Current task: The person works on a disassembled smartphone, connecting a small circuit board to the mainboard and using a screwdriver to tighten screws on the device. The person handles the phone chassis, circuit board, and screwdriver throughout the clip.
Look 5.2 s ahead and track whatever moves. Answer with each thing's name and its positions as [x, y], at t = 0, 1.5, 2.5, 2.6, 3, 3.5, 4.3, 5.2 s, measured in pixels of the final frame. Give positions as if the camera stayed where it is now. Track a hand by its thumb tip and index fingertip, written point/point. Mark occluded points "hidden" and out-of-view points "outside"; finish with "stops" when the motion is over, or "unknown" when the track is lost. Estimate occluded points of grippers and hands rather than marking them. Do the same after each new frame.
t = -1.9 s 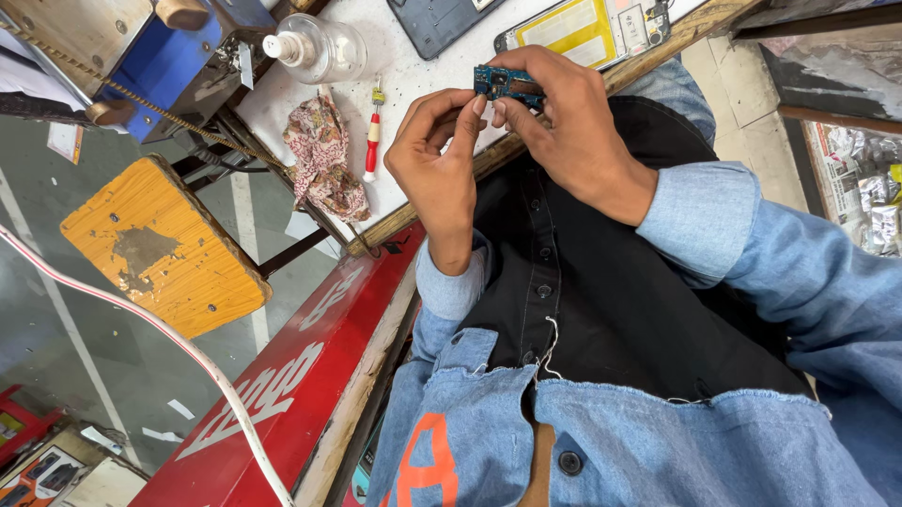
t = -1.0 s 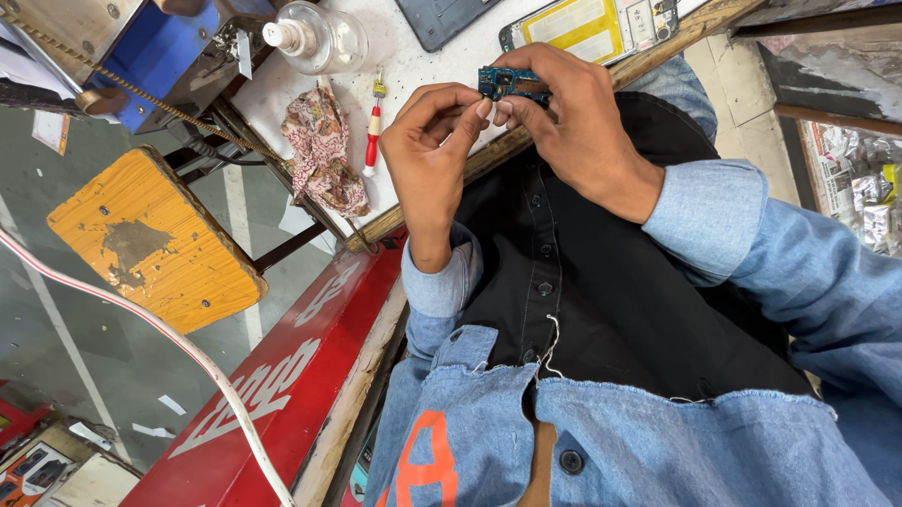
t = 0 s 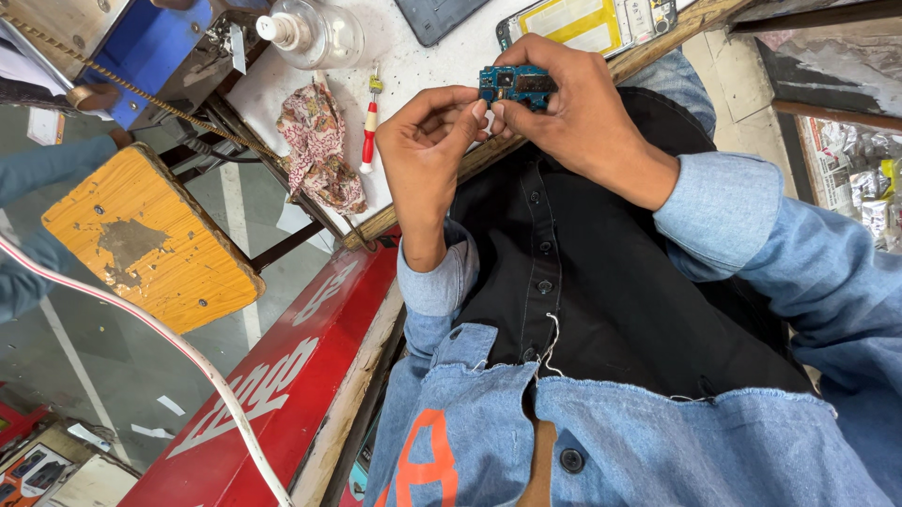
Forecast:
small blue circuit board: [514, 85] [511, 90] [513, 98] [513, 97] [518, 94] [500, 93] [495, 90] [692, 8]
left hand: [480, 107]/[475, 90] [479, 107]/[475, 98] [485, 121]/[480, 107] [480, 120]/[478, 105] [486, 113]/[487, 109] [476, 116]/[469, 105] [463, 102]/[470, 95] [557, 81]/outside
right hand: [499, 103]/[498, 78] [496, 114]/[493, 78] [493, 129]/[494, 91] [494, 122]/[485, 87] [502, 108]/[494, 91] [533, 63]/[516, 95] [516, 85]/[511, 75] outside

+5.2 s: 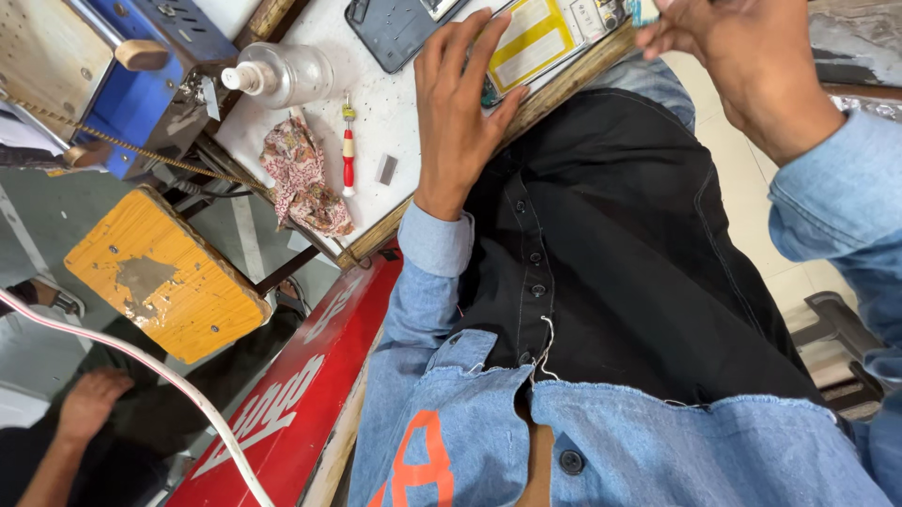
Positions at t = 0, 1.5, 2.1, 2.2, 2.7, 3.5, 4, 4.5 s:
small blue circuit board: [641, 13] [525, 47] [522, 54] [523, 55] [523, 45] [519, 54] stops
phone chassis with yellow adhesive: [543, 38] [493, 94] [492, 88] [493, 86] [492, 81] [490, 85] stops
left hand: [523, 92]/[500, 13] [506, 151]/[462, 118] [540, 121]/[521, 97] [537, 112]/[525, 96] [533, 107]/[521, 90] [532, 107]/[521, 99] stops
right hand: outside [560, 42]/[553, 32] [560, 52]/[555, 46] [556, 50]/[553, 41] [553, 39]/[553, 32] [548, 52]/[546, 43] [551, 52]/[546, 37] [545, 53]/[543, 44]

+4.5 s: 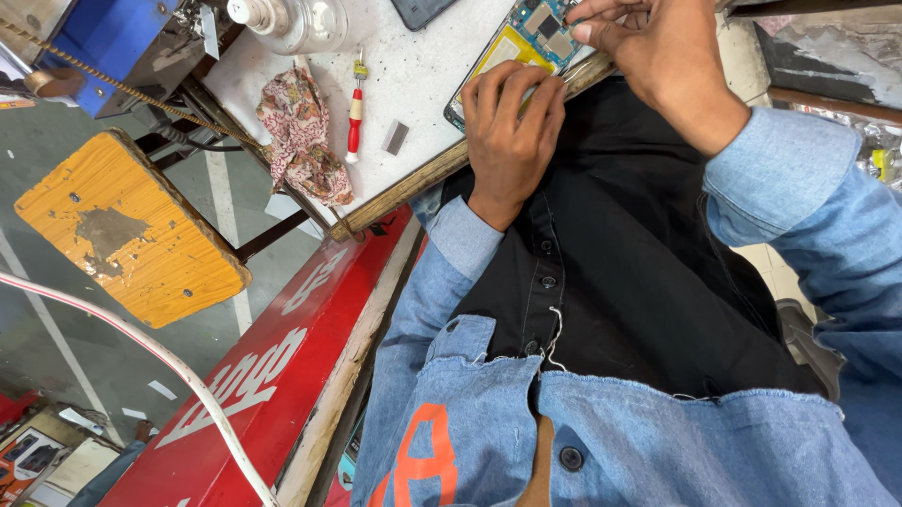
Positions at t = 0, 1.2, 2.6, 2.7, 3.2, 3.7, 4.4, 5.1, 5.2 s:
small blue circuit board: [547, 27] [552, 20] [547, 22] [544, 24] [543, 28] [542, 27] [523, 22] [478, 58] [478, 55]
phone chassis with yellow adhesive: [514, 61] [518, 52] [522, 70] [521, 71] [520, 71] [516, 68] [502, 67] [492, 108] [492, 108]
left hand: [560, 90]/[554, 78] [557, 95]/[548, 71] [512, 4]/[502, 5] [510, 4]/[501, 2] [512, 4]/[502, 2] outside [530, 94]/[452, 30] [470, 60]/[469, 57] [461, 60]/[462, 54]
right hand: [579, 29]/[578, 19] [584, 19]/[577, 4] [573, 25]/[567, 9] [568, 25]/[566, 15] [576, 38]/[573, 18] [557, 36]/[578, 8] [523, 43]/[533, 0] [486, 67]/[486, 44] [484, 68]/[484, 46]

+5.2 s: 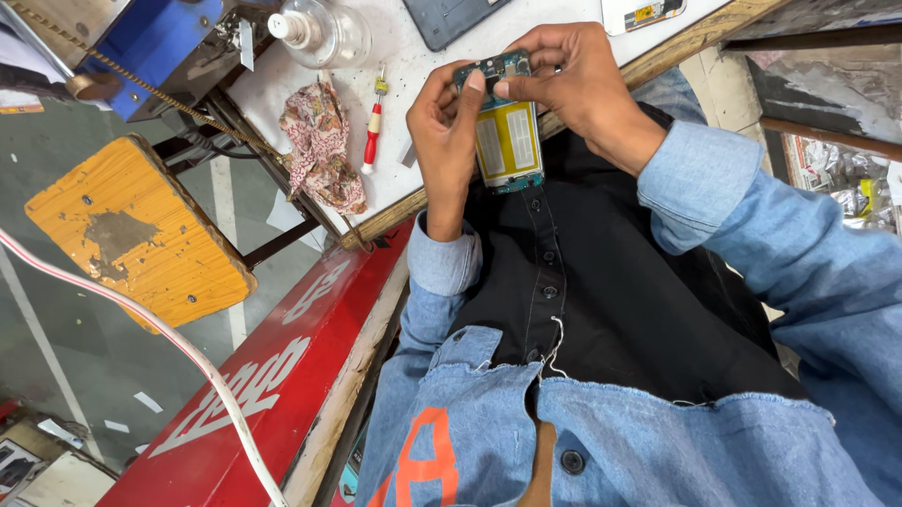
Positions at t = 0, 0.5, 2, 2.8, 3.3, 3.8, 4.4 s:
left hand: [477, 79]/[478, 74] [477, 70]/[479, 69] [478, 71]/[477, 64] [516, 83]/[482, 53] stops
right hand: [499, 88]/[499, 67] [538, 43]/[519, 55] [529, 80]/[517, 57] stops

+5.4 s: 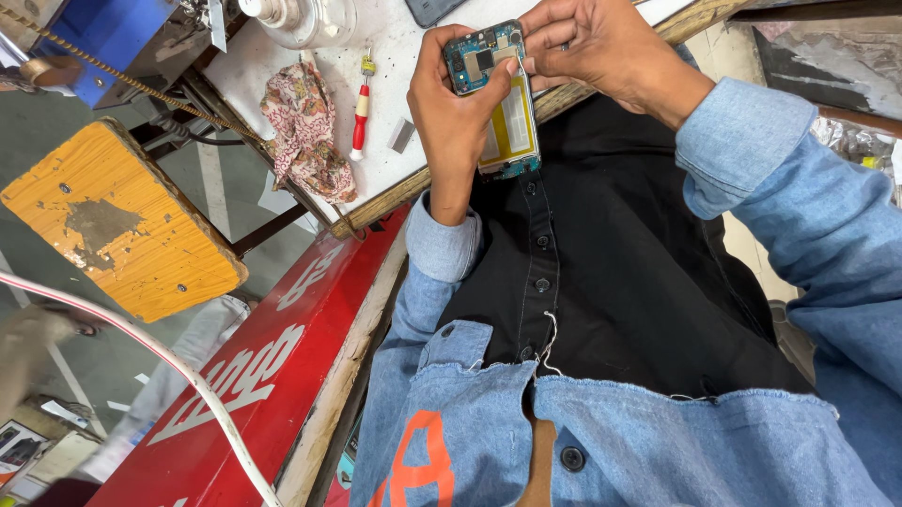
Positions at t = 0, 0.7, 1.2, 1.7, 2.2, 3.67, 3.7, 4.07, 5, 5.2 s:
small blue circuit board: [485, 56] [485, 56] [505, 27] [506, 27] [509, 26] stops
phone chassis with yellow adhesive: [503, 106] [503, 105] [487, 68] [479, 57] stops
left hand: [514, 56]/[479, 35] [510, 61]/[471, 23] [494, 69]/[476, 42] [514, 79]/[508, 69] [488, 94]/[499, 70] [526, 95]/[515, 81] [524, 96]/[514, 81] [524, 92]/[517, 81] [524, 89]/[517, 72] [523, 89]/[518, 71]
right hand: [524, 63]/[511, 37] [522, 54]/[509, 34] [532, 35]/[527, 11] [532, 37]/[532, 16] [534, 43]/[530, 16] [537, 52]/[525, 26] [537, 52]/[525, 26] [538, 51]/[531, 22] [534, 58]/[533, 24] [535, 57]/[537, 17]

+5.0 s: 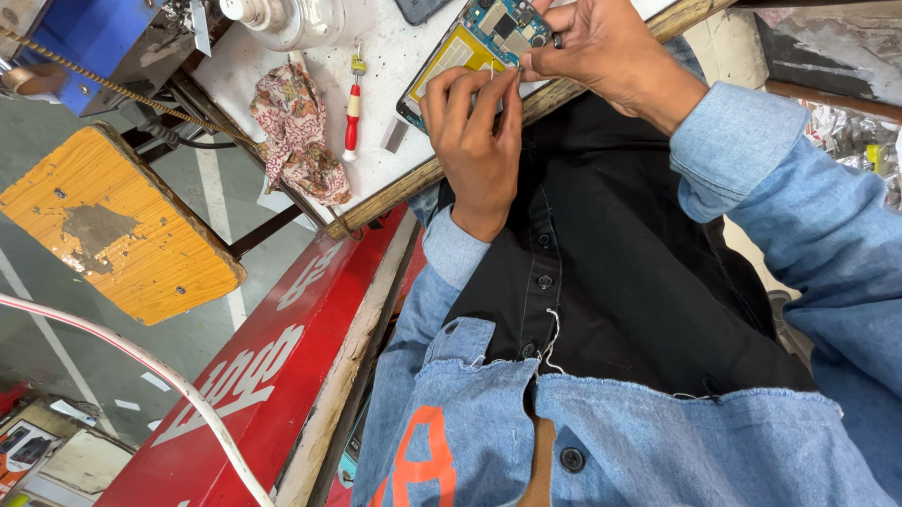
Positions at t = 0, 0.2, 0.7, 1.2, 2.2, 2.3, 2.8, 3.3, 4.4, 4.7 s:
left hand: [518, 86]/[510, 68] [517, 86]/[511, 68] [515, 87]/[512, 67] [514, 86]/[511, 69] [499, 93]/[495, 75] [496, 95]/[491, 79] [486, 88]/[486, 69] [507, 89]/[502, 72] [506, 93]/[507, 74] [485, 107]/[482, 91]

